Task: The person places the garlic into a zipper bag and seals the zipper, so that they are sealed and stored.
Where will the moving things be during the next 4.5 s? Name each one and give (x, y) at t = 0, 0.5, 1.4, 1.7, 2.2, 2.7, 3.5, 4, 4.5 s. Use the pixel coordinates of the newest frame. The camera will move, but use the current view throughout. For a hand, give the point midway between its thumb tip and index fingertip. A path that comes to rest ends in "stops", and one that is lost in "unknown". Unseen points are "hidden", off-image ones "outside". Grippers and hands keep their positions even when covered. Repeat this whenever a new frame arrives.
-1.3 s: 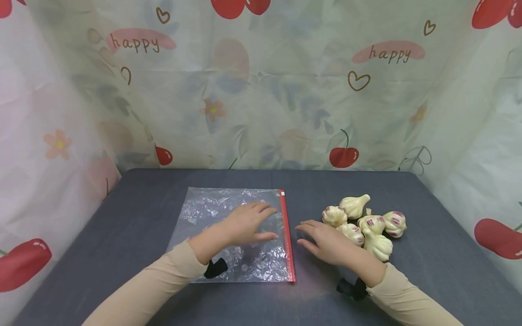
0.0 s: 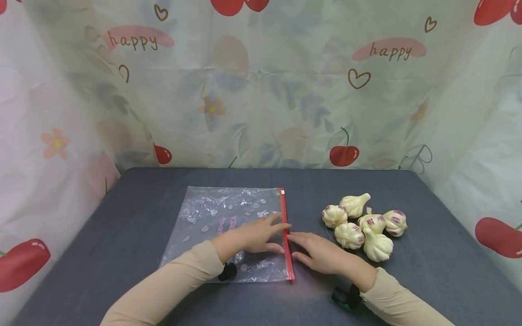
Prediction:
left hand: (287, 235) (284, 237) (275, 226) (269, 223) (268, 221) (269, 222) (271, 214) (269, 214) (262, 215)
right hand: (288, 242) (284, 244) (283, 246) (283, 245) (283, 245) (286, 240) (316, 221) (354, 216) (370, 233)

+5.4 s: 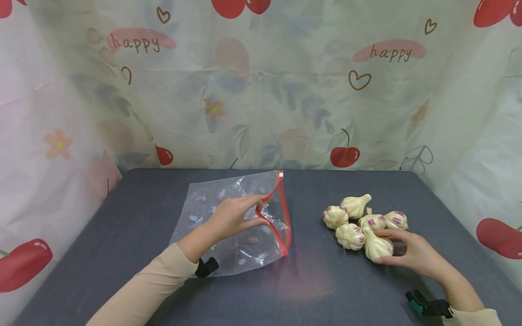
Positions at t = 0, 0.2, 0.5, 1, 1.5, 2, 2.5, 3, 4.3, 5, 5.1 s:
clear zipper bag with red seal: (233, 225) (233, 224) (233, 224) (233, 223) (233, 224) (234, 224) (234, 224) (234, 223) (237, 219) (242, 217) (242, 217)
garlic bulb: (378, 247) (379, 247) (382, 242) (374, 231) (354, 220) (334, 212) (320, 208) (310, 206) (285, 207) (276, 207) (269, 217)
left hand: (263, 216) (263, 215) (262, 214) (262, 214) (262, 214) (264, 213) (263, 214) (262, 211) (266, 205) (264, 203) (262, 201)
right hand: (370, 243) (371, 243) (375, 239) (367, 229) (351, 218) (333, 210) (320, 207) (309, 205) (282, 207) (276, 205) (277, 205)

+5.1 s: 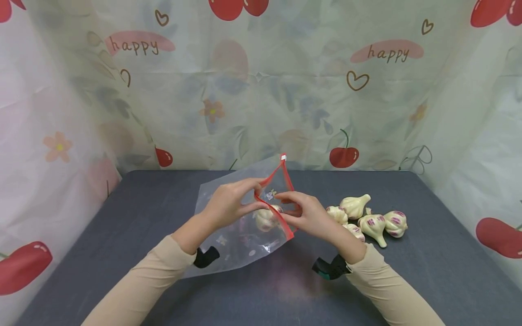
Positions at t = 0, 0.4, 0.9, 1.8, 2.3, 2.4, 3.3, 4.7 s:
garlic bulb: (268, 217) (256, 218) (253, 219) (242, 221) (237, 223) stops
right hand: (276, 206) (283, 204) (299, 202) (328, 204) (342, 217) (343, 221) (344, 234) (344, 226)

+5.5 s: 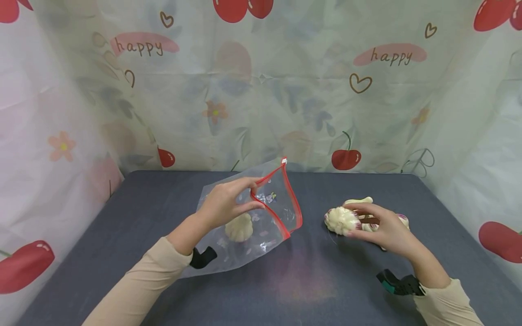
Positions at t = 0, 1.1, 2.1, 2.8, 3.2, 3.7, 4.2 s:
garlic bulb: (239, 227) (239, 228) (240, 228) (240, 228) (241, 228) (242, 228) (231, 238)
garlic bulb: (344, 221) (328, 208) (303, 203) (288, 201) (281, 201) (276, 200) (258, 228)
right hand: (343, 218) (328, 205) (306, 202) (290, 201) (283, 201) (279, 198) (282, 203)

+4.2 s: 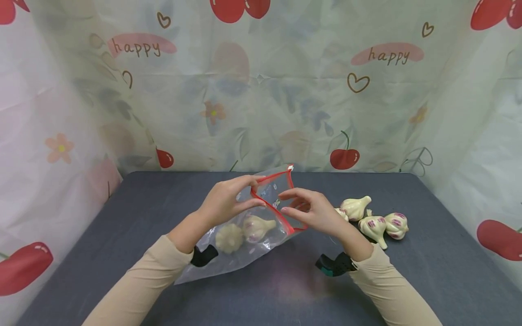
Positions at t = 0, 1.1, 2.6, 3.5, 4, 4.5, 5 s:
right hand: (281, 203) (318, 201) (336, 207) (331, 213) (332, 212) (334, 208) (338, 204)

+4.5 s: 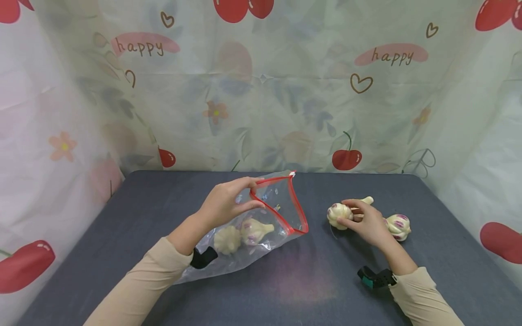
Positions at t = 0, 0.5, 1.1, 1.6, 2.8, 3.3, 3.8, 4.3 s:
garlic bulb: (340, 216) (342, 211) (341, 205) (341, 202) (327, 195) (317, 195) (305, 197) (295, 199)
right hand: (336, 209) (340, 205) (340, 200) (340, 197) (328, 191) (319, 191) (308, 193) (297, 195)

